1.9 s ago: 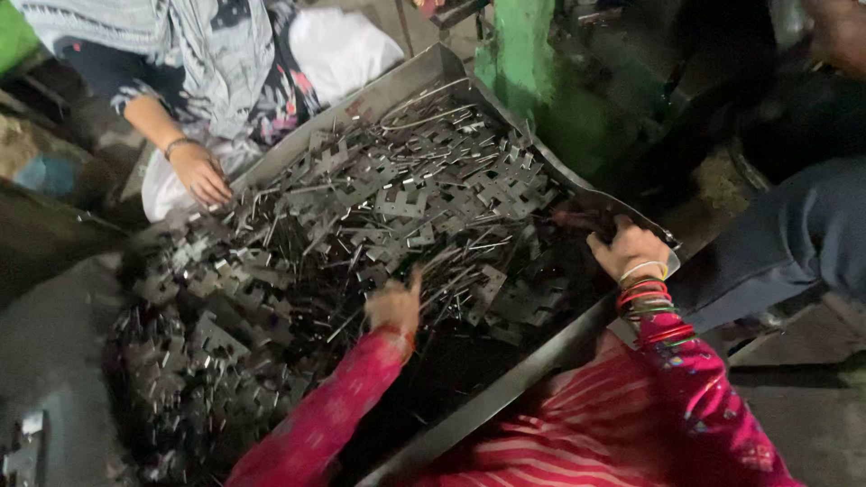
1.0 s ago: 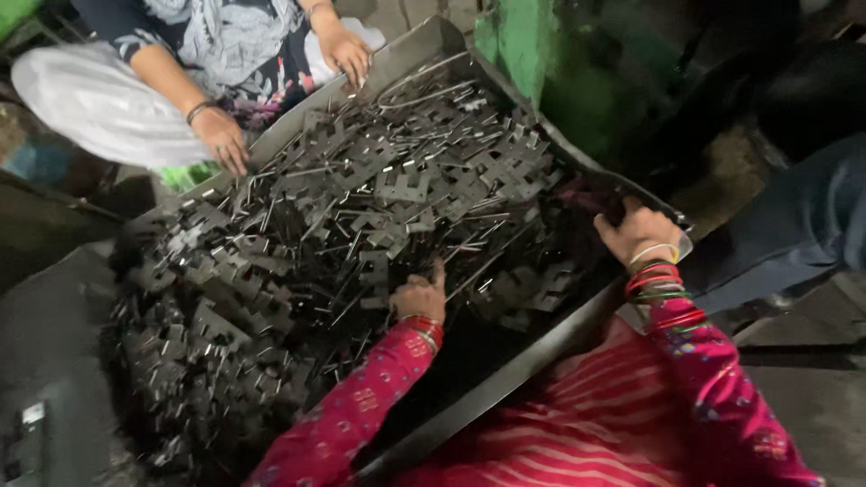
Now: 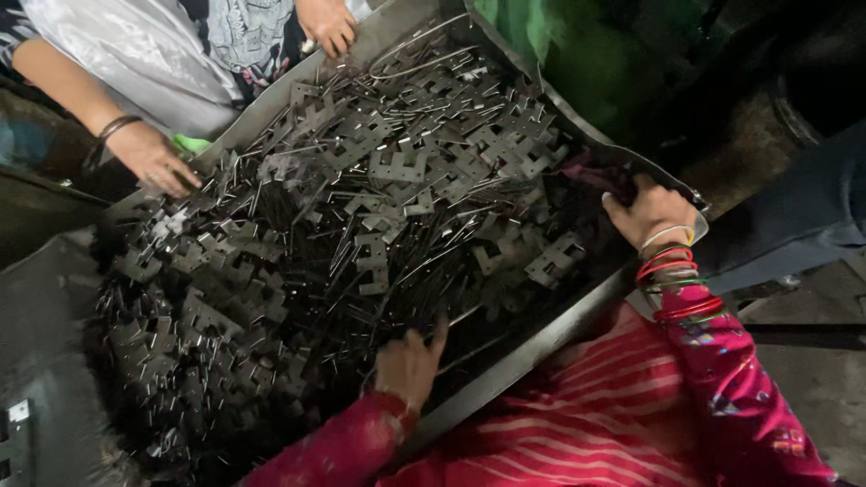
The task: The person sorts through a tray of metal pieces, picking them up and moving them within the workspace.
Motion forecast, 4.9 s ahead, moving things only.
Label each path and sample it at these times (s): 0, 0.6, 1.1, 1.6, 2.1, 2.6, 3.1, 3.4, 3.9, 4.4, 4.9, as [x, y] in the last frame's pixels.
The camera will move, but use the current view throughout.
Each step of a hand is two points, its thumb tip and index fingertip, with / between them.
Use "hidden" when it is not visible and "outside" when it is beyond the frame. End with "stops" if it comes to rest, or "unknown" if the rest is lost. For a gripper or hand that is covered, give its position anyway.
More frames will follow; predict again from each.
metal tongs: [460, 338] [330, 355] [469, 259] [529, 251] [387, 316] [469, 151] [457, 164] [371, 290] [463, 182] [401, 312] [416, 324]
maroon rag: [595, 176] [595, 176] [662, 165] [653, 168] [652, 166] [650, 162] [634, 163] [634, 166] [625, 165] [624, 171] [646, 172]
left hand: [416, 350]/[439, 315] [287, 369]/[289, 344] [432, 311]/[420, 267] [496, 282]/[505, 254] [332, 345]/[343, 311] [452, 172]/[446, 172] [426, 208]/[426, 167] [337, 323]/[338, 275] [444, 210]/[444, 209] [364, 346]/[372, 304] [382, 385]/[376, 346]
right hand: [604, 200]/[636, 190] [609, 197]/[640, 184] [686, 173]/[718, 152] [676, 173]/[695, 161] [670, 176]/[688, 156] [664, 171]/[681, 157] [648, 176]/[679, 161] [645, 177]/[675, 164] [638, 176]/[670, 166] [635, 178]/[672, 162] [667, 175]/[682, 166]

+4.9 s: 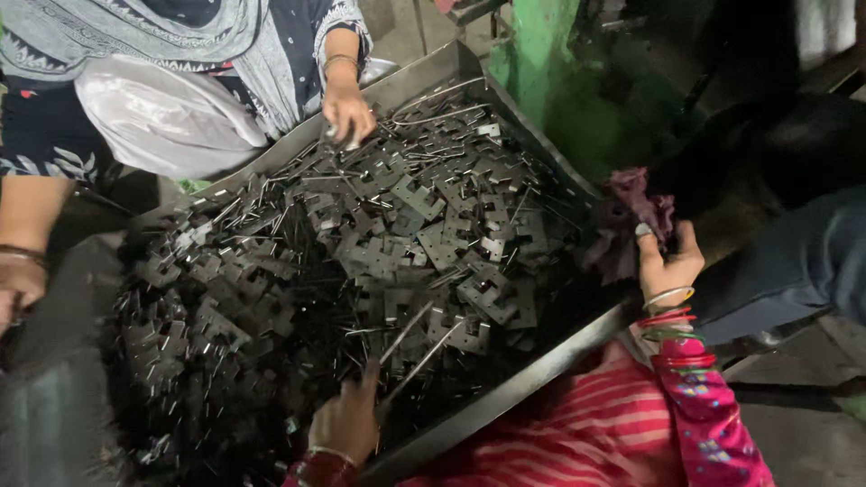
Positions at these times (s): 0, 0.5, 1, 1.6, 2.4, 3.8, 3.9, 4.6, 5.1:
metal tongs: [409, 349] [359, 354] [369, 363] [356, 338] [241, 387] [440, 282] stops
maroon rag: [626, 223] [627, 253] [637, 233] [587, 261] stops
notched steel hinge leaf: hidden hidden hidden hidden hidden [255, 376] [254, 369] [254, 366] [327, 377]
left hand: [369, 408]/[366, 369] [326, 421]/[318, 368] [346, 418]/[334, 377] [386, 364]/[392, 345] [231, 430]/[205, 420] [275, 367]/[258, 363] [267, 358]/[254, 358] [260, 348]/[263, 339] [355, 398]/[319, 360]
right hand: [644, 228]/[657, 221] [612, 274]/[642, 235] [612, 252]/[641, 249] [399, 387]/[399, 374] [341, 359]/[314, 335] [362, 393]/[370, 354] [377, 364]/[378, 338] [371, 362]/[371, 353] [374, 359]/[361, 332]

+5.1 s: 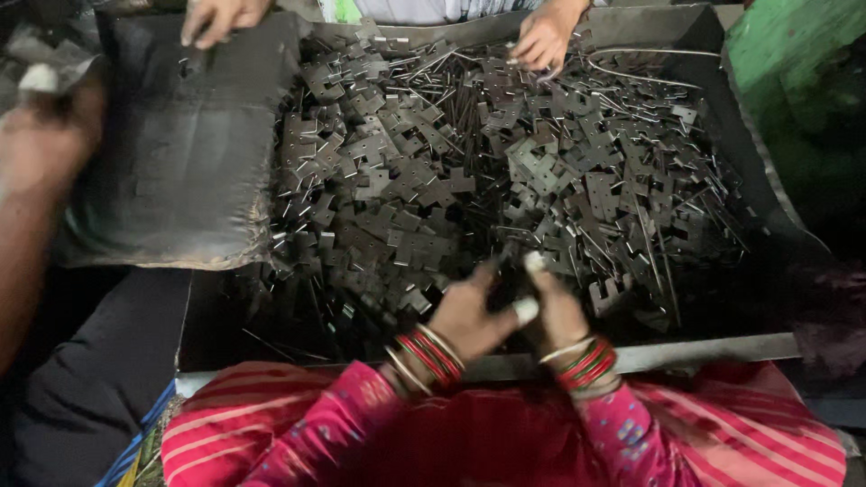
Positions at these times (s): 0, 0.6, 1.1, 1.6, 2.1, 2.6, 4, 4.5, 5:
notched steel hinge leaf: [506, 277] [194, 158] [171, 176] stops
notched steel hinge leaf: hidden hidden [581, 259] [483, 284] [505, 265] [352, 200] [129, 161] stops
notched steel hinge leaf: hidden hidden hidden hidden hidden hidden [557, 267] [488, 339] [566, 254]
left hand: [516, 308]/[496, 260] [184, 167]/[176, 155] [418, 250]/[422, 234] [418, 255]/[419, 236] [493, 289]/[484, 253] [384, 215]/[375, 200] [394, 237]/[397, 233] [391, 202]/[381, 186] [381, 180]/[384, 170]
right hand: [524, 288]/[522, 260] [524, 251]/[537, 233] [614, 239]/[590, 228] [471, 295]/[479, 278] [528, 256]/[509, 254] [563, 261]/[597, 256] [553, 281]/[538, 270] [506, 350]/[490, 340] [568, 251]/[566, 220]

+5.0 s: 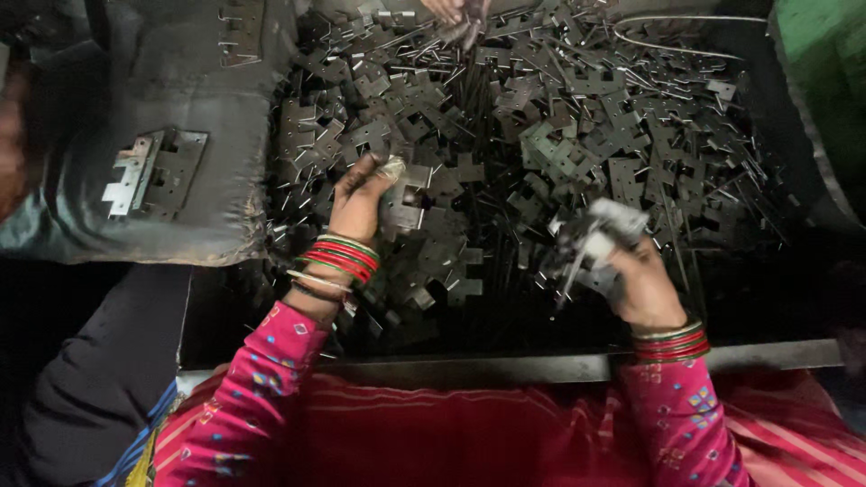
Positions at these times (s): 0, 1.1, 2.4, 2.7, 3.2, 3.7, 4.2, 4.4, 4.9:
notched steel hinge leaf: [595, 246] hidden [190, 154] [190, 154] [190, 154] hidden hidden hidden hidden
notched steel hinge leaf: [403, 196] [464, 238] [126, 175] stops
notched steel hinge leaf: hidden hidden hidden [427, 206] [436, 199] [486, 239] [274, 122] [181, 131] [176, 148]
notched steel hinge leaf: hidden hidden hidden hidden hidden hidden hidden [583, 215] [729, 238]
left hand: [395, 170]/[398, 160] [449, 257]/[451, 240] [419, 229]/[429, 210] [429, 233]/[427, 202] [418, 184]/[425, 180] [477, 259]/[481, 231] [278, 165]/[271, 162] [198, 144]/[189, 134] [437, 246]/[436, 234]
right hand: [597, 244]/[596, 209] [626, 227]/[637, 213] [563, 294]/[547, 271] [550, 308]/[557, 300] [624, 212]/[598, 203] [529, 258]/[542, 239] [574, 249]/[607, 269] [610, 237]/[626, 236] [821, 226]/[743, 201]

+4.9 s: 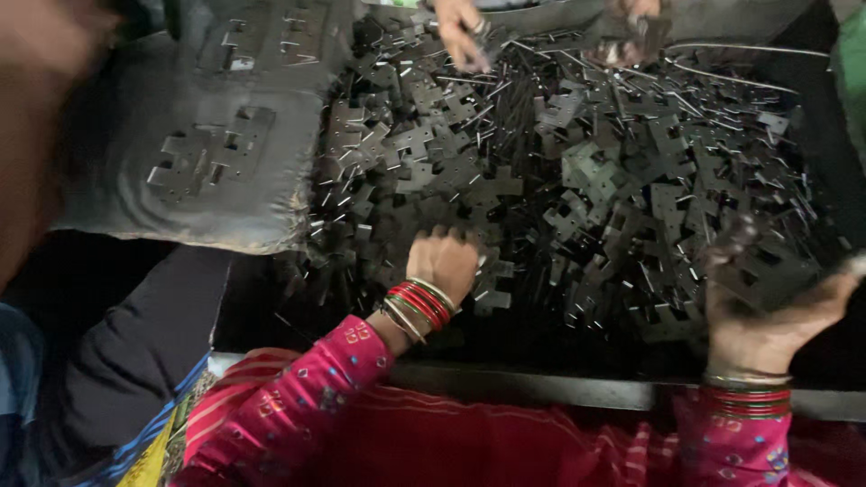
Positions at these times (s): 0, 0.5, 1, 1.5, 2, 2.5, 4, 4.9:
notched steel hinge leaf: [765, 271] [551, 247] [627, 257] [507, 239] [324, 121] [239, 151] [239, 151] hidden
notched steel hinge leaf: hidden hidden hidden hidden hidden [712, 233] [577, 275] [247, 139]
left hand: [466, 258]/[466, 247] [477, 270]/[468, 256] [479, 223]/[477, 216] [487, 263]/[490, 242] [314, 162]/[312, 156] [433, 231]/[429, 226] [451, 202]/[446, 182] [241, 141]/[232, 133]
right hand: [860, 266]/[779, 236] [558, 266]/[562, 240] [640, 226]/[628, 227] [569, 279]/[573, 252] [632, 291]/[632, 265] [797, 222]/[714, 206] [586, 251]/[576, 240] [607, 283]/[611, 260]

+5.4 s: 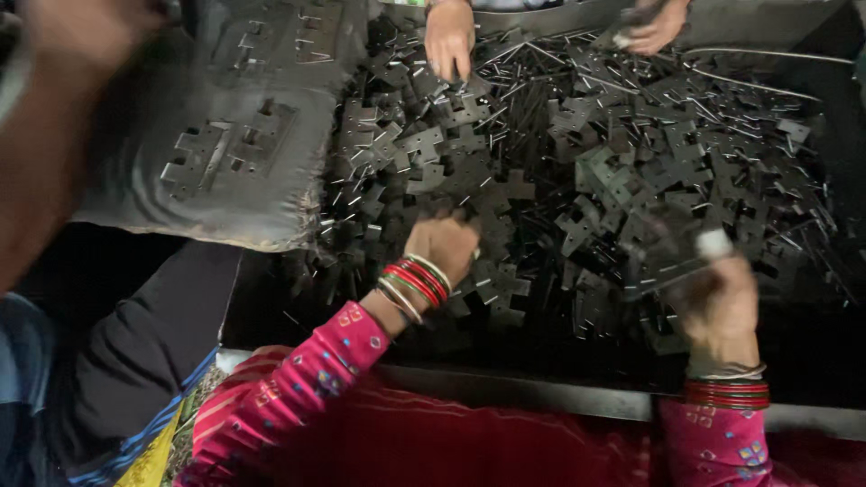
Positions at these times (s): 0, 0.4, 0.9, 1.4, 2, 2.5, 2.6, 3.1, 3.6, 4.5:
notched steel hinge leaf: [670, 257] [590, 261] [619, 255] [654, 247] [444, 195] [285, 122] [262, 141] [262, 141] [262, 141] hidden
notched steel hinge leaf: hidden hidden [505, 234] [489, 197] [445, 175] [412, 158] [406, 155] [448, 179] [486, 199] [540, 261]
left hand: [464, 239]/[464, 231] [467, 272]/[472, 257] [494, 235]/[493, 222] [484, 200]/[491, 187] [432, 224]/[427, 204] [329, 139]/[315, 125] [415, 182]/[401, 177] [479, 244]/[482, 229] [465, 199]/[457, 187] [533, 292]/[533, 249]
right hand: [700, 246]/[677, 227] [584, 251]/[607, 252] [549, 269]/[572, 255] [652, 236]/[639, 222] [570, 253]/[588, 234] [613, 243]/[640, 222] [611, 243]/[634, 215] [737, 242]/[718, 218] [540, 265]/[567, 252] [564, 251]/[549, 244]

